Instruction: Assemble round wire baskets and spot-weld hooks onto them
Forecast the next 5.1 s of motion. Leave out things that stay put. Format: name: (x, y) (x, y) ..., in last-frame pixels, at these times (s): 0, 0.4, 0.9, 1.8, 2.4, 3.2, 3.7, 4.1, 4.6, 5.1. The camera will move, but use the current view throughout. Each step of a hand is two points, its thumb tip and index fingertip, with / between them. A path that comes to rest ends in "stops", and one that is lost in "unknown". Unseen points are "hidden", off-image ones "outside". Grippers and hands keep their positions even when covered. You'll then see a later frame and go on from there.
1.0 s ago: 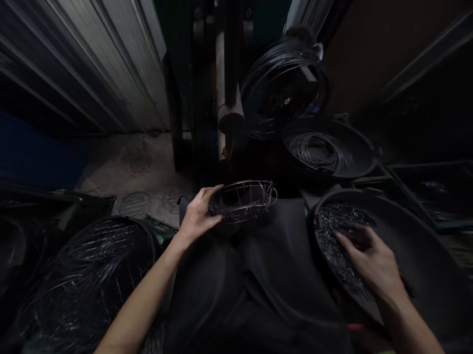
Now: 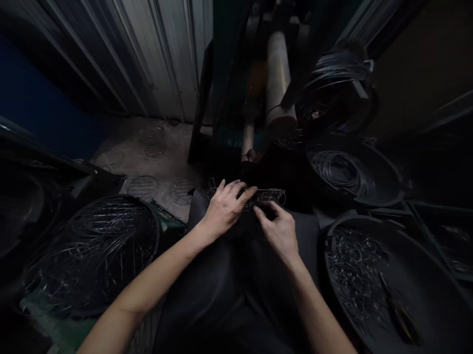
round wire basket with grid base: (250, 201) (247, 195) (245, 190) (251, 171) (250, 169) (252, 197) (256, 229) (260, 224) (259, 221) (258, 206)
small wire hook: (256, 203) (259, 198) (256, 189) (256, 172) (256, 172) hidden hidden hidden hidden hidden
small wire hook: hidden hidden hidden hidden hidden hidden hidden (295, 252) (267, 218) (261, 206)
left hand: (237, 204)/(255, 187) (232, 202)/(250, 186) (231, 197)/(248, 181) (239, 182)/(247, 167) (239, 181)/(248, 157) (232, 205)/(237, 183) (246, 237)/(259, 209) (248, 232)/(256, 209) (253, 231)/(257, 207) (250, 218)/(254, 196)
right hand: (255, 205)/(253, 205) (259, 204)/(257, 203) (255, 196)/(254, 197) (256, 181)/(255, 179) (259, 183)/(262, 176) (333, 275)/(340, 280) (360, 272)/(366, 270) (294, 255)/(294, 252) (265, 222)/(266, 225) (262, 211)/(263, 215)

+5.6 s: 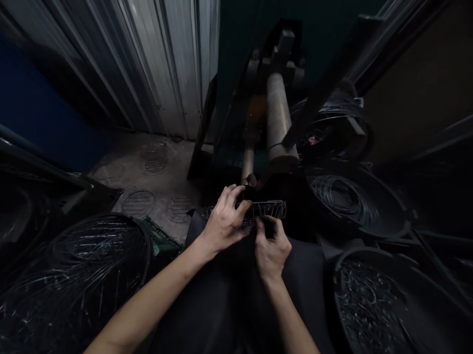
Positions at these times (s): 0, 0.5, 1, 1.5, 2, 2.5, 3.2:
round wire basket with grid base: (250, 211) (249, 201) (250, 199) (253, 196) (249, 227) (220, 266) (211, 265)
small wire hook: (259, 212) (256, 203) (257, 199) (259, 200) hidden hidden hidden
left hand: (247, 224)/(252, 204) (247, 214)/(251, 196) (246, 211)/(251, 192) (247, 209)/(250, 190) (242, 238)/(250, 222) (185, 302)/(191, 314) (141, 293)/(130, 262)
right hand: (258, 218)/(259, 218) (257, 209)/(257, 209) (257, 204)/(257, 204) (260, 206)/(260, 204) (361, 295)/(362, 287) (276, 242)/(274, 237) (239, 240)/(231, 240)

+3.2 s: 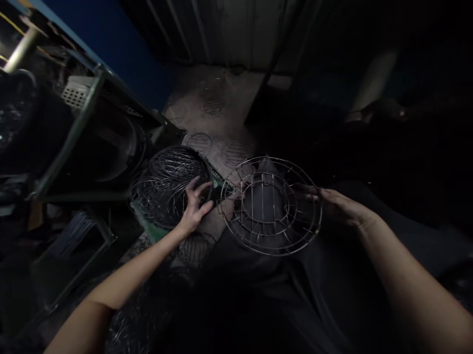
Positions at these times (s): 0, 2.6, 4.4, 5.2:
round wire basket with grid base: (270, 205) outside hidden (358, 128)
left hand: (212, 206)/(202, 182) (406, 49)/(431, 69) (417, 111)/(380, 139) unknown

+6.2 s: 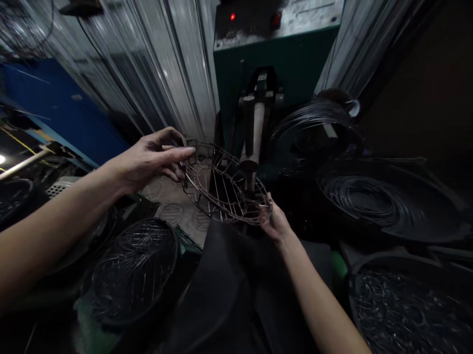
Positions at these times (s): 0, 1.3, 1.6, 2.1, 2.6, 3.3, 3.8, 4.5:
round wire basket with grid base: (224, 184) (219, 204) (219, 204) (216, 206) (216, 210) (224, 188) (220, 198) (219, 196)
left hand: (194, 152)/(185, 149) (174, 220)/(169, 211) (177, 225)/(170, 216) (174, 227)/(168, 219) (180, 231)/(173, 220) (209, 177)/(198, 163) (182, 213)/(175, 207) (182, 214)/(175, 208)

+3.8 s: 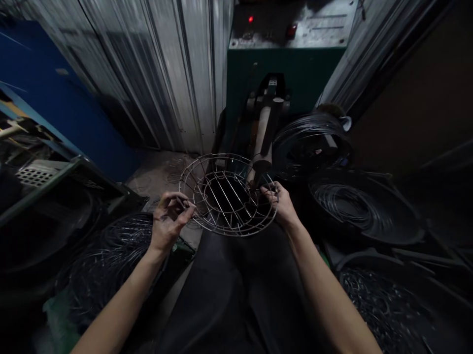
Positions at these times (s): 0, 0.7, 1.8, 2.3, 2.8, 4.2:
round wire basket with grid base: (228, 195) (227, 192) (163, 241) (191, 338) (218, 330) (231, 309)
right hand: (260, 187)/(266, 190) (265, 190)/(270, 190) (243, 224)/(245, 231) (231, 275)/(231, 280) (231, 291)/(229, 297) (240, 348)/(235, 351)

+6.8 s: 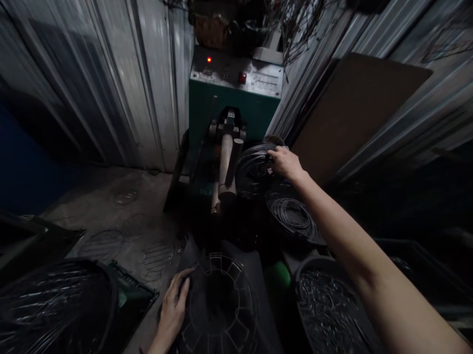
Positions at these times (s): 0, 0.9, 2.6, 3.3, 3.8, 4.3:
round spoked wire frame: (218, 307) (225, 295) (220, 307) (221, 300) (218, 294) (218, 299)
left hand: (186, 278)/(191, 269) (199, 270)/(187, 256) (181, 287)/(183, 268) (176, 289)/(183, 273) (175, 286)/(180, 274) (184, 277)/(185, 282)
right hand: (263, 160)/(264, 153) (284, 221)/(285, 219) unknown

